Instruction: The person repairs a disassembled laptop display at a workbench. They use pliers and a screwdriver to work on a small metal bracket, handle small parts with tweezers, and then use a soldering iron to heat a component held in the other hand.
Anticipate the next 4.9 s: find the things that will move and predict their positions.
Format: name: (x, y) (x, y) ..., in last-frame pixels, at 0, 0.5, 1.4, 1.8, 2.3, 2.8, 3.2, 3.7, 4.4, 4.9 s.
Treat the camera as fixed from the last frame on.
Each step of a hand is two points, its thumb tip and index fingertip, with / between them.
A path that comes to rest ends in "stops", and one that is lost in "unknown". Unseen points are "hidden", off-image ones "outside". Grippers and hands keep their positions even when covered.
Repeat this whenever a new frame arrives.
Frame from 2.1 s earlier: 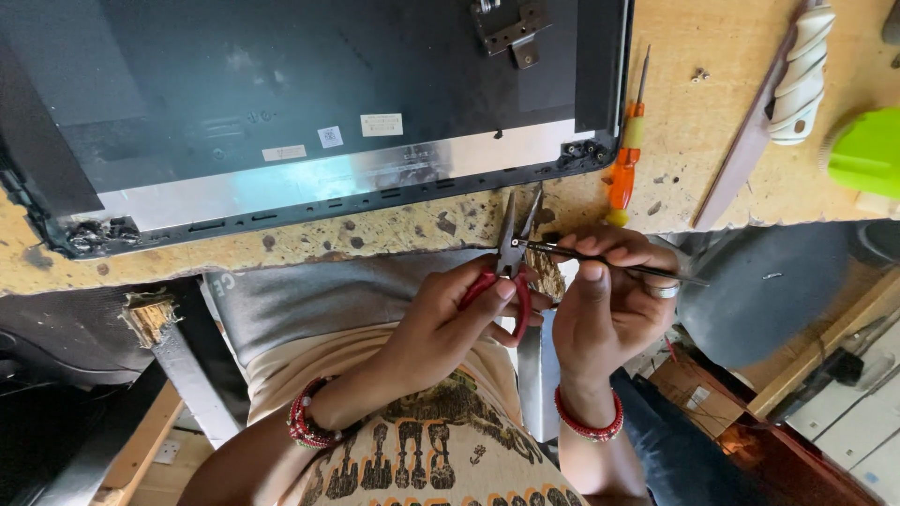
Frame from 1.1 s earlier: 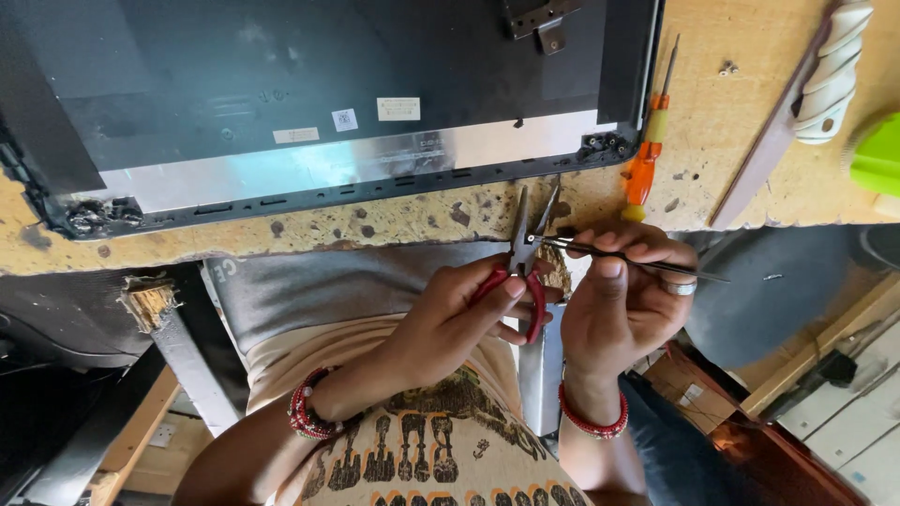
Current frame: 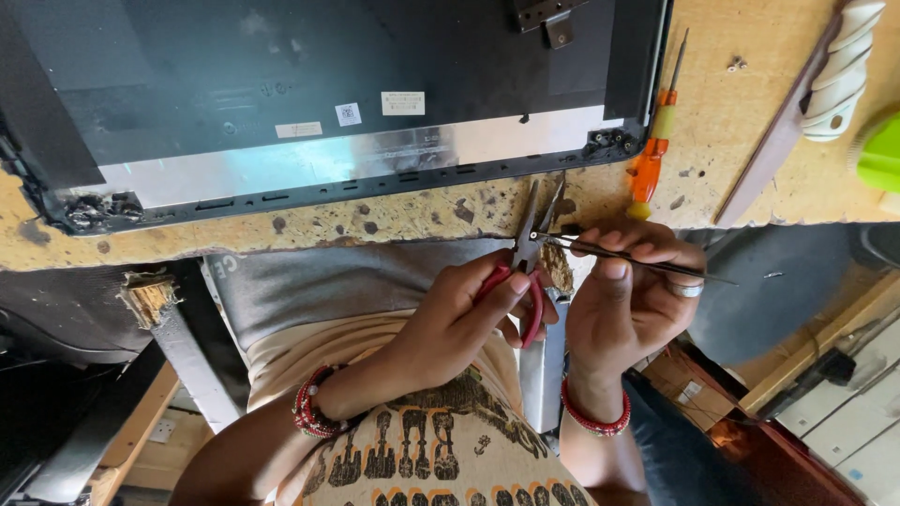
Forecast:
red-handled needle-nose pliers: (525, 259) (511, 300) (520, 348) (503, 301) (506, 305) (492, 285) (504, 267) (507, 261) (510, 256) (514, 255)
black tweezers: (636, 259) (737, 325) (742, 316) (738, 196) (695, 156) (705, 153) stops
white-handled screwdriver: (842, 65) (842, 65) (842, 65) (842, 65) (842, 65) (867, 37) (779, 318) (678, 336) (639, 315) (630, 309)
left hand: (526, 284)/(543, 299) (549, 337)/(545, 339) (567, 384)/(554, 366) (538, 352)/(520, 349) (538, 351)/(520, 344) (522, 327)/(502, 336) (537, 318)/(507, 326) (540, 301)/(523, 315) (555, 298)/(528, 313) (560, 298)/(542, 312)
right hand: (624, 258)/(646, 258) (731, 324)/(758, 326) (747, 312)/(769, 316) (749, 209)/(768, 229) (717, 173)/(715, 184) (873, 105)/outside (796, 346)/(868, 359) (702, 383)/(726, 383) (636, 367)/(646, 293) (648, 403)/(621, 327)

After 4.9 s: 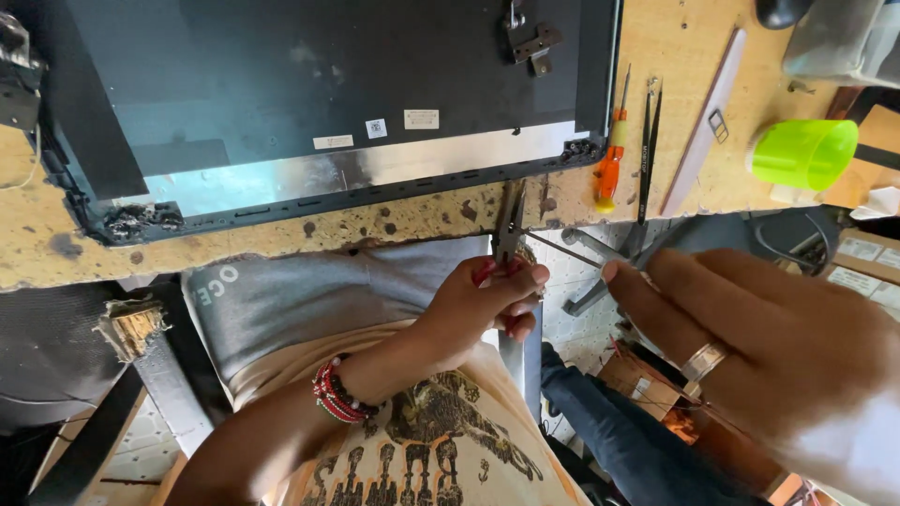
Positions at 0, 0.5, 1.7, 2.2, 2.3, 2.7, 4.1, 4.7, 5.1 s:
red-handled needle-nose pliers: (505, 247) (528, 277) (521, 262) (486, 273) (502, 288) (479, 287) (537, 304) (509, 298) (494, 295)
white-handled screwdriver: (613, 270) (832, 260) (593, 228) (603, 230) (619, 227) (649, 271) (609, 275) (607, 267) (604, 266)
left hand: (548, 279)/(533, 294) (562, 323)/(531, 339) (505, 279)/(511, 283) (487, 291)/(490, 288) (500, 310)/(498, 321) (488, 305)/(487, 303) (558, 325)/(522, 355) (532, 319)/(519, 312) (513, 312)/(479, 339)
right hand: (639, 335)/(615, 273) (818, 282)/(854, 245) (541, 228)/(558, 255) (564, 227)/(569, 237) (584, 222)/(587, 232) (612, 240)/(613, 241) (554, 263)/(568, 264) (546, 267)/(559, 270) (546, 259)/(556, 273)

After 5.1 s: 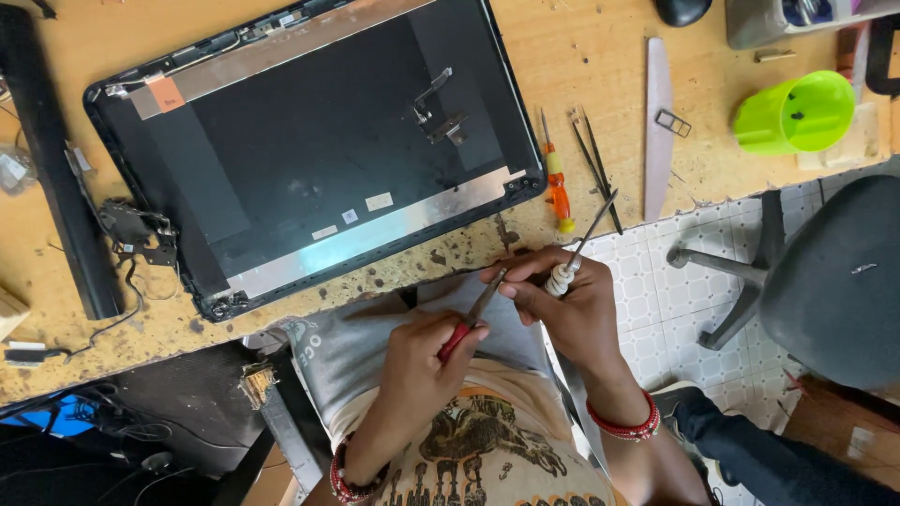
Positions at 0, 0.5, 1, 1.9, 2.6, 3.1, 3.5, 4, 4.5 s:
white-handled screwdriver: (562, 277) (564, 284) (563, 284) (567, 290) (568, 294) (544, 288) (545, 286) (548, 289) (564, 279)
left hand: (486, 332)/(463, 360) (476, 329)/(485, 344) (480, 335)/(495, 328) (481, 339)/(499, 352) (478, 340)/(489, 372) (479, 337)/(484, 371) (473, 340)/(489, 365) stops
right hand: (499, 281)/(510, 290) (498, 289)/(510, 291) (500, 293)/(510, 295) (502, 303)/(532, 289) (508, 300)/(526, 291) (492, 294)/(495, 281) (486, 294)/(497, 290) (494, 282)/(500, 273) (502, 284)/(511, 277)

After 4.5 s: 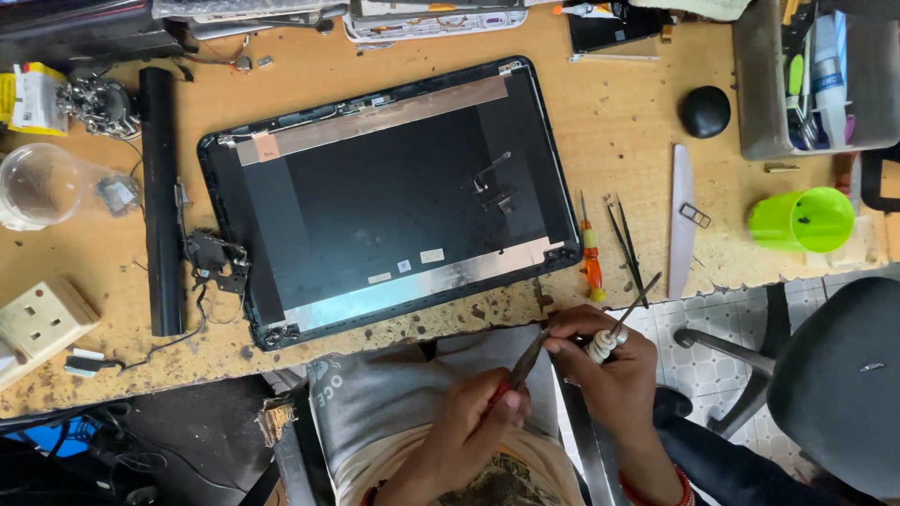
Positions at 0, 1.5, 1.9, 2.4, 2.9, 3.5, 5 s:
red-handled needle-nose pliers: (516, 377) (460, 374) (404, 389) (427, 430) (393, 413) (494, 403) (467, 353)
white-handled screwdriver: (605, 343) (632, 341) (627, 352) (596, 357) (476, 437) (495, 427) (461, 401)
left hand: (518, 390)/(525, 417) (455, 393)/(481, 401) (404, 407)/(407, 430) (434, 435)/(452, 435) (377, 448)/(423, 444) (439, 454)/(467, 411) (285, 476)/(343, 438)
right hand: (544, 342)/(554, 336) (581, 328)/(590, 329) (582, 335)/(585, 334) (562, 353)/(580, 321) (436, 427)/(439, 396) (467, 404)/(485, 329) (425, 397)/(463, 317)

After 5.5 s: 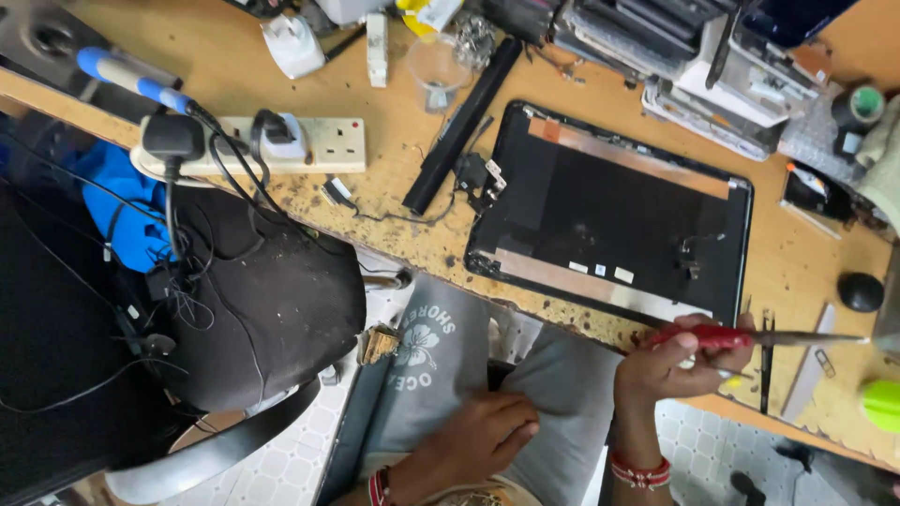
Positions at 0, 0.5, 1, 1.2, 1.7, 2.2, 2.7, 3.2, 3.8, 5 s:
round magnet covered in screws and metal bits: (472, 41) (472, 41) (482, 39) (482, 41) (477, 43) outside outside outside outside outside
left hand: (536, 425)/(531, 434) (525, 223)/(525, 230) (467, 30)/(475, 7) (471, 34)/(480, 6) (460, 40)/(494, 18) outside outside outside (499, 7)/outside (551, 23)/outside
right hand: (696, 334)/(748, 319) (701, 345)/(736, 320) (694, 344)/(722, 324) (695, 344)/(723, 322) (694, 343)/(720, 323) (692, 339)/(722, 321) (700, 336)/(727, 320) stops

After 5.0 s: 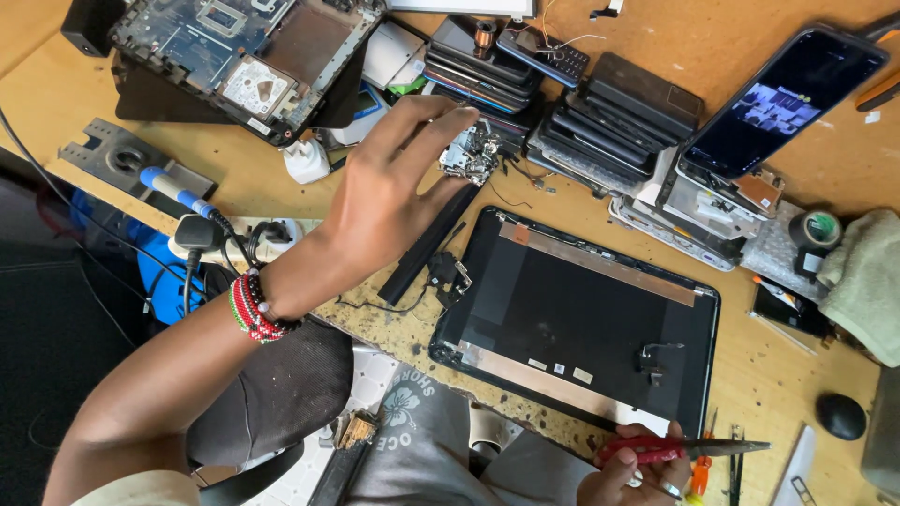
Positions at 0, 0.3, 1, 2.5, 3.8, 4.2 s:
red-handled needle-nose pliers: (683, 448) (683, 448) (563, 453) hidden (558, 351) (567, 351)
white-handled screwdriver: (634, 479) (634, 479) (601, 492) (554, 290) (623, 355) (639, 444)
round magnet covered in screws and metal bits: (470, 152) (471, 153) (439, 183) (510, 255) (451, 145) (443, 190)
left hand: (468, 178)/(464, 115) (472, 185)/(464, 116) (453, 212)/(441, 154) (478, 251)/(512, 218) (403, 168)/(439, 124) (440, 184)/(433, 176)
right hand: (633, 442)/(672, 424) (632, 441)/(672, 424) (574, 476)/(574, 435) (515, 256)/(516, 262) (583, 321)/(582, 312) (594, 404)/(599, 411)

